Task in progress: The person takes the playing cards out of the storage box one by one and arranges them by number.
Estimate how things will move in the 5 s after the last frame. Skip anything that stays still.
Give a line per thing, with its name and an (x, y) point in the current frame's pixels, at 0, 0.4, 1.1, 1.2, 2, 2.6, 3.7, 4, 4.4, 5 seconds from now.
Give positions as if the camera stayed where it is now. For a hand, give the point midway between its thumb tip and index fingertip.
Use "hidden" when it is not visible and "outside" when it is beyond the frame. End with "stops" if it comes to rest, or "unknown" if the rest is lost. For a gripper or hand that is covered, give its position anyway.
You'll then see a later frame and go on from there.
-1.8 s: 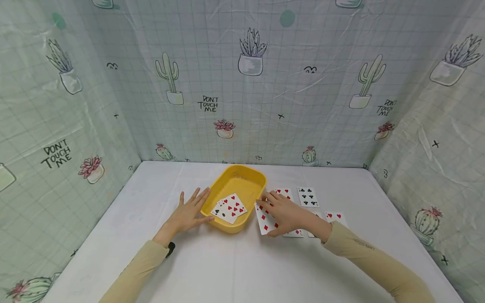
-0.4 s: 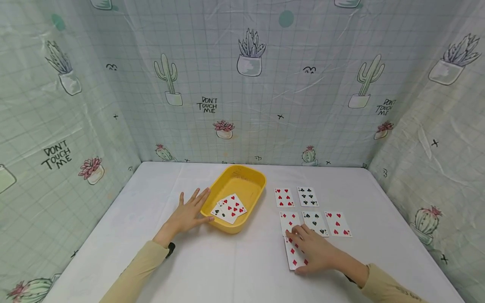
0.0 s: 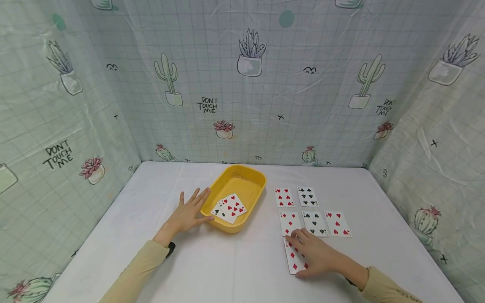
right hand: (287, 257) (286, 261) (285, 263) (285, 262) (279, 233) (259, 213) (229, 204) (227, 205) (226, 209) (228, 210)

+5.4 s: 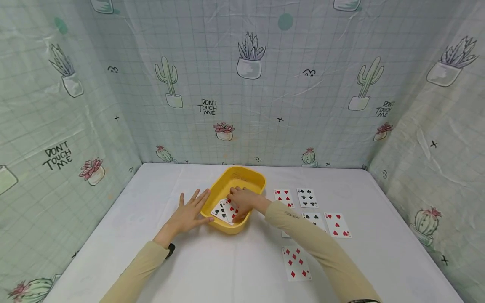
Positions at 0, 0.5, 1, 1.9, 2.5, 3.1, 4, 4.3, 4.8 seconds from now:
eight of hearts card: (235, 208) (235, 207) (235, 203) (238, 199) (251, 211) (272, 225) (302, 243) (310, 253) (322, 262)
right hand: (228, 211) (227, 209) (228, 205) (231, 198) (241, 211) (262, 225) (291, 244) (299, 252) (310, 263)

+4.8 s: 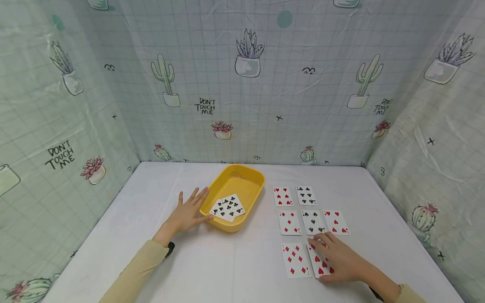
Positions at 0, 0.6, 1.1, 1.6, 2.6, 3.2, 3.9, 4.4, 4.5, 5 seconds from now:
right hand: (309, 261) (313, 258) (312, 259) (310, 253) (294, 226) (278, 212) (252, 199) (236, 196) (234, 195) (225, 200)

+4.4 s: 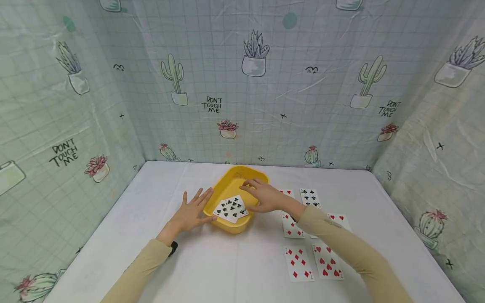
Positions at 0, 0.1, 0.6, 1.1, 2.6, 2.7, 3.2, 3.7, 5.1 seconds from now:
nine of clubs card: (236, 207) (236, 207) (236, 207) (236, 207) (234, 205) (234, 204) (238, 199) (244, 200) (283, 217)
right hand: (241, 198) (238, 197) (229, 201) (227, 206) (227, 207) (227, 205) (231, 199) (237, 201) (274, 218)

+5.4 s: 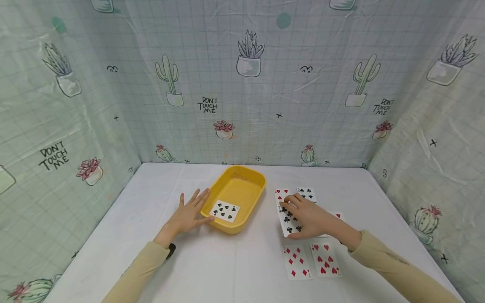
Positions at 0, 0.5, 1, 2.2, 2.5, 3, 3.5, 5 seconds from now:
nine of clubs card: (291, 220) (312, 229) (330, 241) (353, 258) stops
right hand: (282, 221) (303, 229) (321, 241) (342, 260) (343, 259) (342, 259) (334, 245) (277, 210)

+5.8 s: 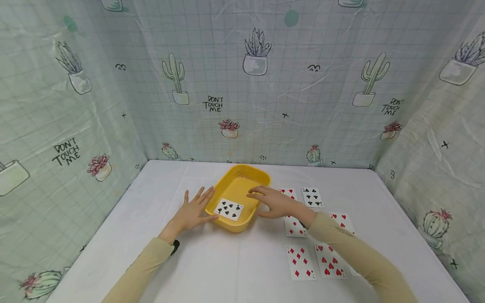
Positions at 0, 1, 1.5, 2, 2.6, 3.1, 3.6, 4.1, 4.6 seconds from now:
seven of spades card: (229, 210) (229, 210) (229, 211) (228, 211) (229, 211) (232, 211) (235, 207) (239, 201) (242, 195)
right hand: (250, 206) (229, 208) (227, 211) (225, 214) (226, 214) (228, 213) (229, 210) (233, 203) (236, 196)

